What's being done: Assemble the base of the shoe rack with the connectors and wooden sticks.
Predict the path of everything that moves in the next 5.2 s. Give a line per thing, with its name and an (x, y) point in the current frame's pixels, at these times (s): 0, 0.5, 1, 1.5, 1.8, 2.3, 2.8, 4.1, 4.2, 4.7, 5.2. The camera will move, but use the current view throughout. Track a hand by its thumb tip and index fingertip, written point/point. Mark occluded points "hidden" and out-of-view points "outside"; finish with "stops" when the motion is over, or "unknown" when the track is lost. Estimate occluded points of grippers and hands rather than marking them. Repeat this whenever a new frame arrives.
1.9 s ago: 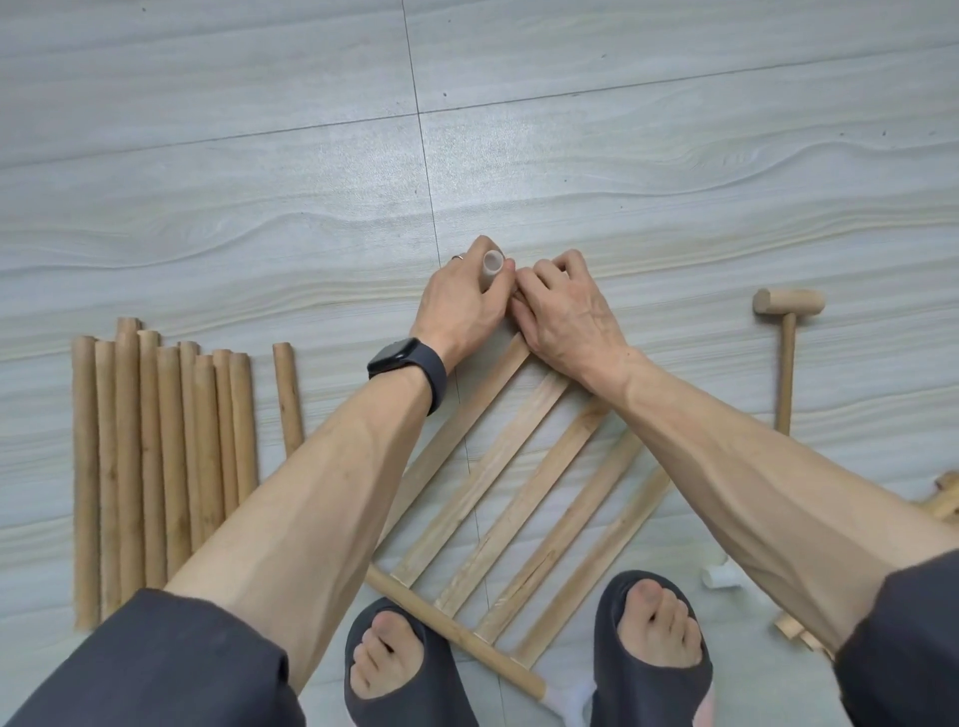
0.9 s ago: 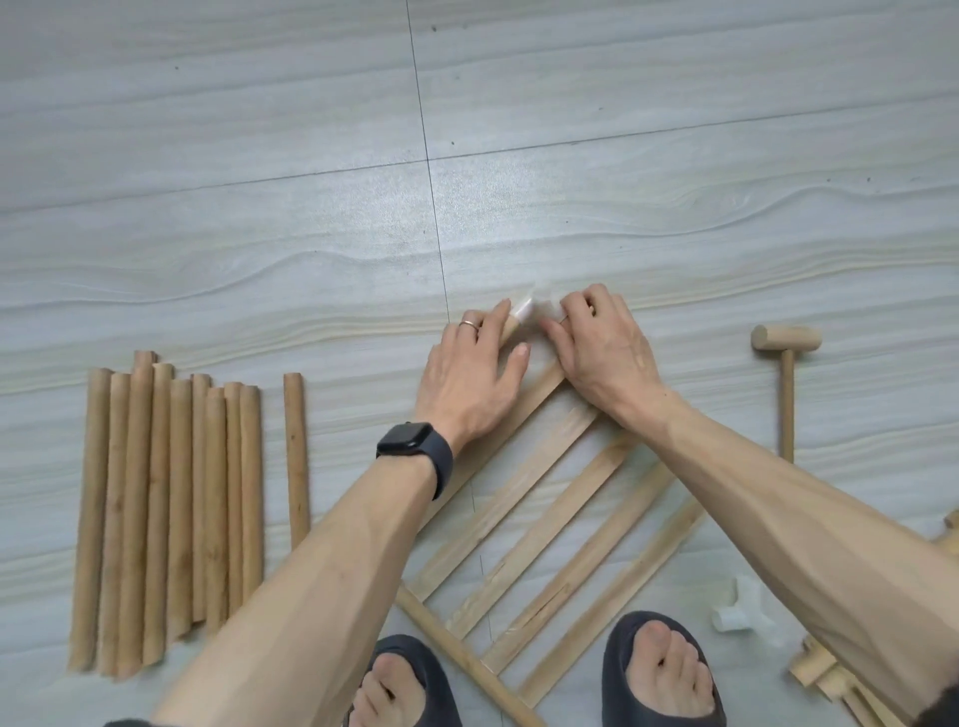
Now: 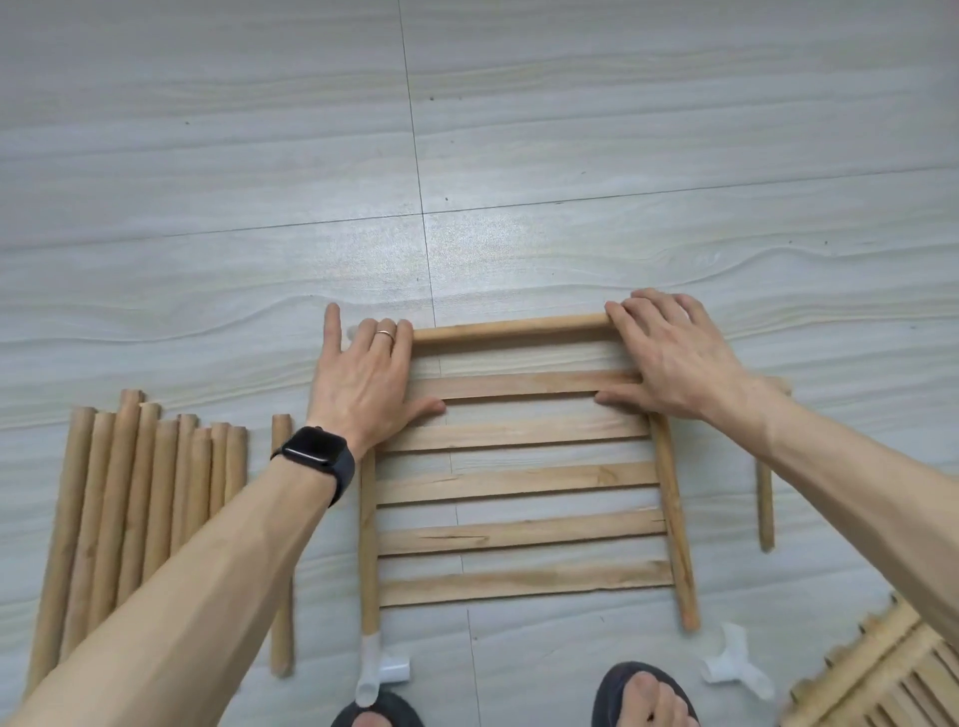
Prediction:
slatted wooden shelf panel: (517, 477) (521, 476) (524, 431) (531, 455) (532, 449) (531, 447) stops
white plastic corner connector: (736, 664) (736, 664) (736, 664) (741, 667) (699, 620) (717, 612) (716, 596) (699, 634) stops
round wooden stick: (61, 540) (61, 540) (61, 540) (61, 540) (61, 540) (61, 540) (61, 540) (82, 536) (92, 536) (380, 486) (593, 568)
left hand: (446, 402)/(397, 323) (444, 396)/(397, 333) (389, 443)/(349, 387) (400, 600)/(375, 551) (401, 596)/(374, 548) (408, 579)/(370, 510) (410, 577)/(370, 509) (46, 657)/(54, 632) (53, 655)/(52, 633) (236, 580)/(236, 562) (403, 600)/(378, 577)
right hand: (597, 395)/(619, 304) (603, 393)/(627, 320) (657, 442)/(679, 392) (711, 665)/(745, 642) (684, 593)/(701, 596) (703, 580)/(715, 587) (700, 559)/(712, 560) (453, 592)/(446, 497) (453, 595)/(447, 499) (443, 557)/(451, 528) (625, 571)/(594, 579)

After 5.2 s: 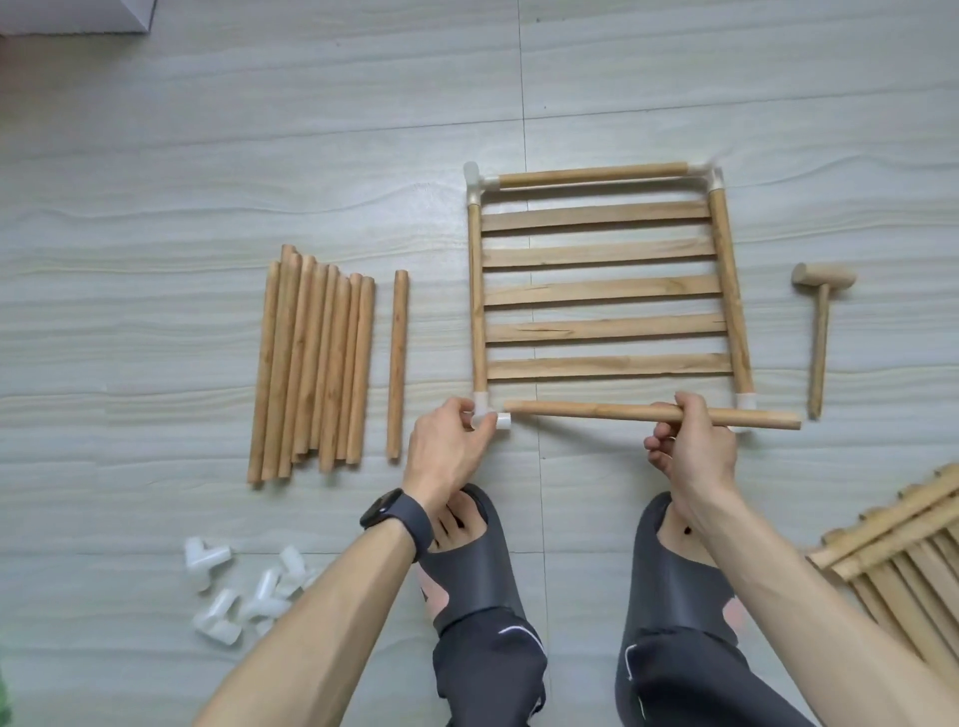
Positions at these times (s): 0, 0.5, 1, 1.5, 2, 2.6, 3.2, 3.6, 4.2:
slatted wooden shelf panel: (604, 291) (605, 291) (604, 289) (598, 287) (584, 282) stops
white plastic corner connector: (746, 403) (746, 403) (746, 403) (746, 403) (746, 403) (702, 423) (770, 425) (747, 421) (735, 421)
round wooden stick: (649, 414) (661, 430) (668, 413) (635, 411) (600, 410) (601, 406) (598, 413) stops
left hand: (491, 410)/(469, 403) (478, 407)/(470, 404) (482, 408)/(474, 405) (486, 407)/(476, 410) (591, 415)/(567, 399) (585, 408)/(561, 399) (587, 418)/(565, 408) (586, 418)/(566, 410) (596, 413)/(575, 385)
right hand: (679, 398)/(651, 409) (690, 414)/(659, 423) (690, 391)/(658, 409) (651, 387)/(643, 412) (778, 407)/(765, 429) (682, 443)/(716, 435) (752, 441)/(774, 457) (723, 443)/(742, 445) (729, 401)/(713, 410)

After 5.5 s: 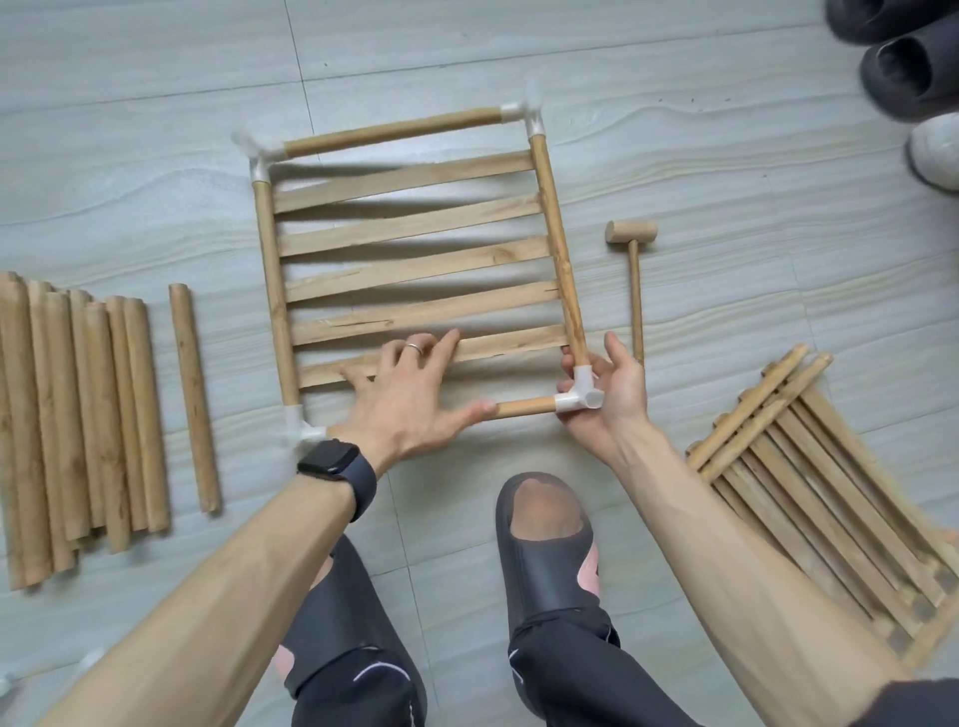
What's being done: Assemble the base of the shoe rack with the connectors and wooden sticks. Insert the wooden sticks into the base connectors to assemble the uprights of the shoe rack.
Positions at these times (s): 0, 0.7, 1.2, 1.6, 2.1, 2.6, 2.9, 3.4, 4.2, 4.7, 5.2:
slatted wooden shelf panel: (420, 270) (373, 274) (382, 286) (379, 280) (384, 279) (402, 287) (421, 313) (407, 297) (347, 329) stops
white plastic corner connector: (581, 394) (520, 413) (525, 407) (528, 403) hidden hidden hidden (536, 423) stops
round wooden stick: (502, 409) (402, 423) (411, 425) (412, 416) (414, 416) (432, 426) (450, 454) (421, 465) stops
round wooden stick: (195, 397) (195, 397) (195, 397) (195, 397) (195, 397) (195, 397) (195, 397) (195, 397) (176, 313) (267, 319) (359, 189)
left hand: (491, 396)/(454, 330) (386, 426)/(400, 331) (292, 431)/(303, 391) (279, 424)/(295, 379) (286, 423)/(302, 376) (305, 430)/(324, 378) (382, 450)/(352, 397) (374, 369)/(322, 290) (236, 360)/(182, 319) (252, 284)/(266, 284) (265, 272)/(244, 253)
right hand: (598, 337)/(562, 352) (538, 402)/(512, 328) (554, 384)/(534, 346) (555, 377)/(533, 336) (552, 381)/(535, 341) (564, 386)/(539, 353) (553, 428)/(547, 369) (442, 244)/(446, 167) (349, 327)/(370, 251) (316, 325)/(291, 236) (391, 175)/(402, 163)

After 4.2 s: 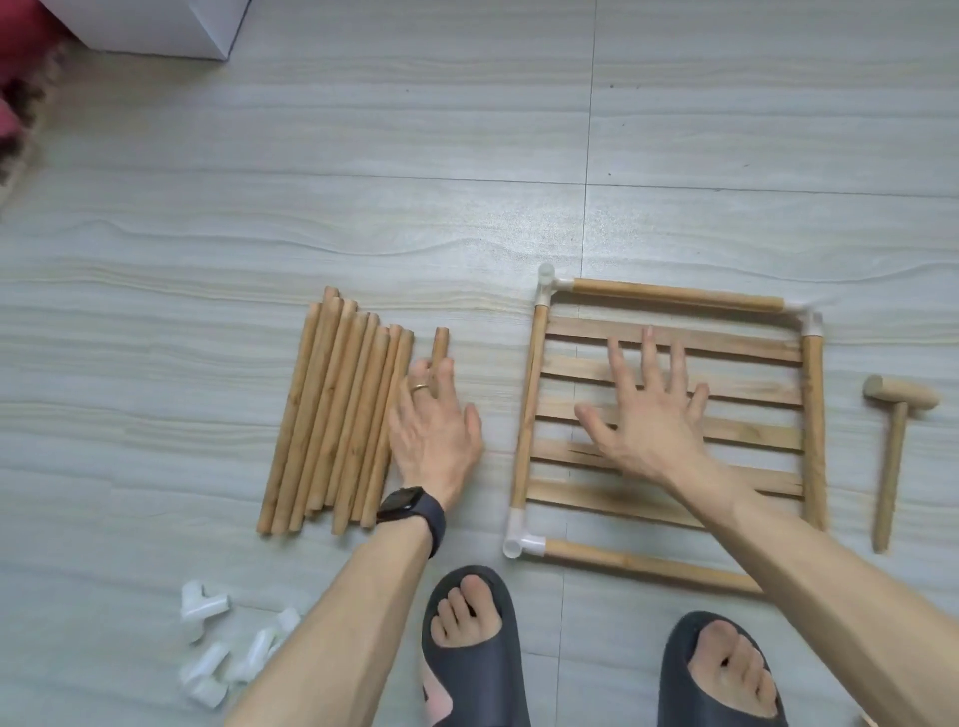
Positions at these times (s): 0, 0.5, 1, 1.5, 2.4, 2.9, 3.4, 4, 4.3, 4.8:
round wooden stick: (439, 352) (523, 385) (630, 292) (605, 305) (525, 265) (533, 271) (534, 235) (528, 195) stops
round wooden stick: (387, 429) (387, 429) (387, 429) (387, 429) (387, 429) (387, 429) (387, 429) (387, 429) (395, 384) (532, 375)
left hand: (472, 405)/(444, 360) (531, 357)/(536, 357) (523, 340)/(503, 317) (535, 377)/(512, 335) (531, 395)/(514, 337) (530, 393)/(518, 337) (527, 418)/(517, 353) (443, 386)/(431, 357) (394, 403)/(355, 394) (498, 322)/(522, 338)
right hand: (576, 406)/(611, 342) (567, 403)/(571, 322) (673, 290)/(682, 280) (634, 320)/(639, 316) (527, 223)/(524, 234) (538, 226)/(532, 230) (537, 193)/(557, 140) (553, 468)/(583, 392) (553, 473)/(583, 393) (561, 401)/(583, 394)

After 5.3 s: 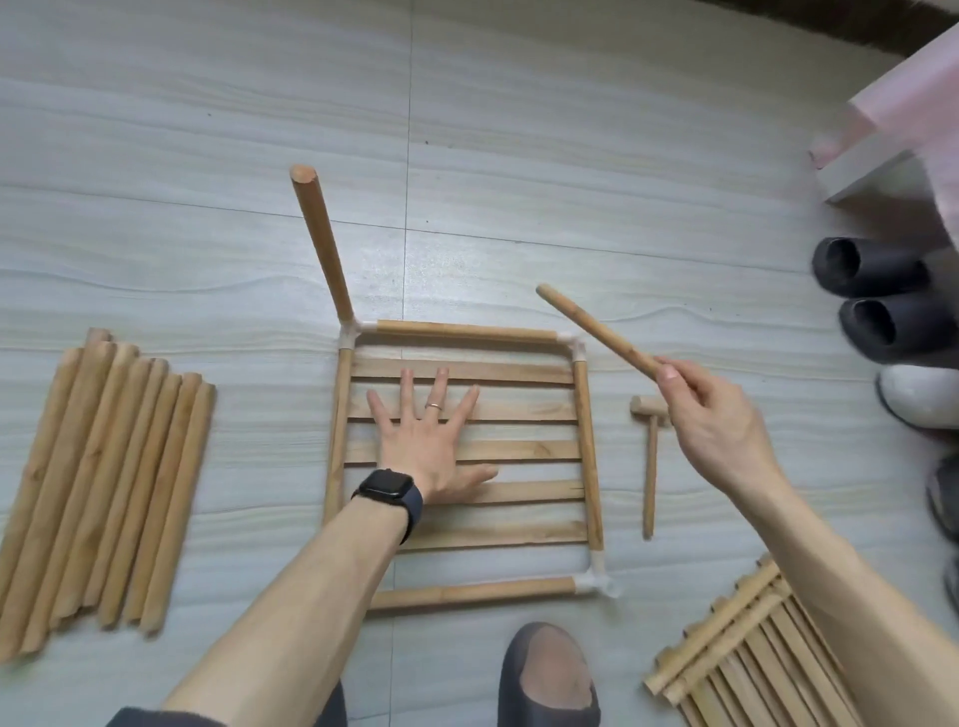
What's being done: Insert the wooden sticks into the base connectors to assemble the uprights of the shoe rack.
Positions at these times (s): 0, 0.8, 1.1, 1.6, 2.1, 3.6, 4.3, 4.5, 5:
round wooden stick: (614, 342) (654, 327) (640, 287) (633, 288) (633, 271) stops
round wooden stick: (178, 507) (178, 507) (178, 507) (178, 507) (178, 507) (307, 535) outside outside outside
left hand: (501, 462)/(470, 383) (499, 490)/(464, 396) (500, 489)/(462, 397) (502, 490)/(464, 398) (499, 489)/(467, 394) (326, 483)/(337, 495) (493, 569)/(482, 493) (488, 567)/(478, 498) (487, 568)/(477, 499)
right hand: (667, 368)/(641, 364) (695, 322)/(668, 324) (678, 257)/(666, 269) (666, 253)/(677, 266) (631, 281)/(647, 248) (461, 576)/(444, 548) (787, 660)/(763, 647) (803, 691)/(781, 666) (777, 707)/(761, 684)

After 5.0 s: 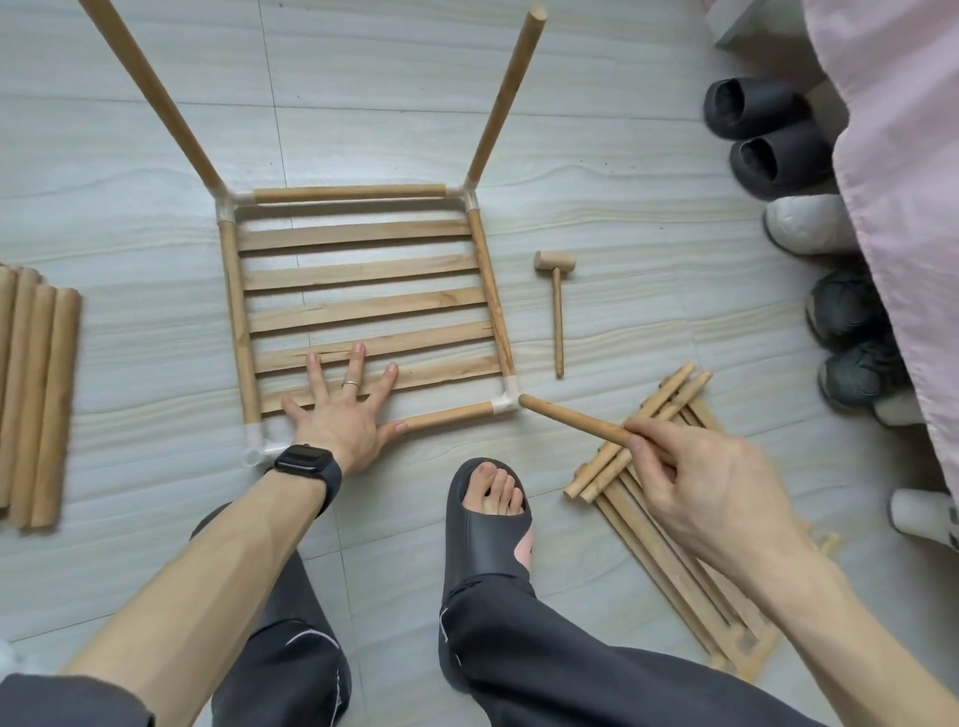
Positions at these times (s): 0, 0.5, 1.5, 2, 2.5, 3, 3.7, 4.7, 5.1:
round wooden stick: (599, 429) (529, 359) outside outside outside outside outside outside (672, 508)
round wooden stick: (55, 408) (55, 408) (55, 408) (61, 397) (236, 358) (357, 358) (293, 458) (241, 438) (259, 458)
left hand: (408, 418)/(392, 364) (410, 420)/(393, 364) (53, 479)/(25, 470) (45, 491)/(46, 506) (192, 413)/(152, 431) (282, 437)/(279, 359) (283, 436)/(278, 361) (207, 294)/(222, 283) (290, 337)/(294, 330)
right hand: (630, 444)/(622, 435) (582, 383)/(597, 404) (344, 434)/(347, 365) (397, 432)/(337, 401) (284, 394)/(253, 314) (314, 349)/(323, 375) (257, 451)/(275, 444) (294, 442)/(294, 384) (596, 331)/(593, 323)

